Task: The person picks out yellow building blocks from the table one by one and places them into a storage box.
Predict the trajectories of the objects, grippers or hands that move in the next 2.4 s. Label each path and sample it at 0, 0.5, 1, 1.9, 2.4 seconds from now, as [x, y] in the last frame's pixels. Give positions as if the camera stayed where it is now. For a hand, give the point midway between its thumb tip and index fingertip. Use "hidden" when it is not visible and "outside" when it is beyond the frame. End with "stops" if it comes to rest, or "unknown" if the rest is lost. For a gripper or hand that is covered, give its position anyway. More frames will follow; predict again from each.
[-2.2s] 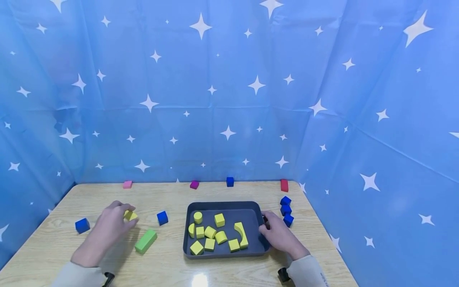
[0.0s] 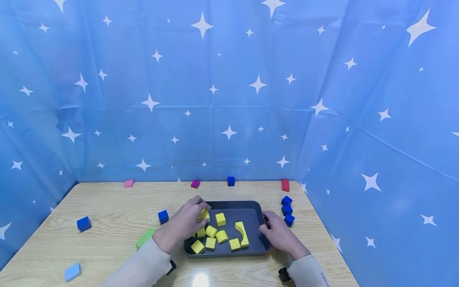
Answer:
left hand: [214, 216] [218, 217] [219, 218] [212, 215] [195, 215]

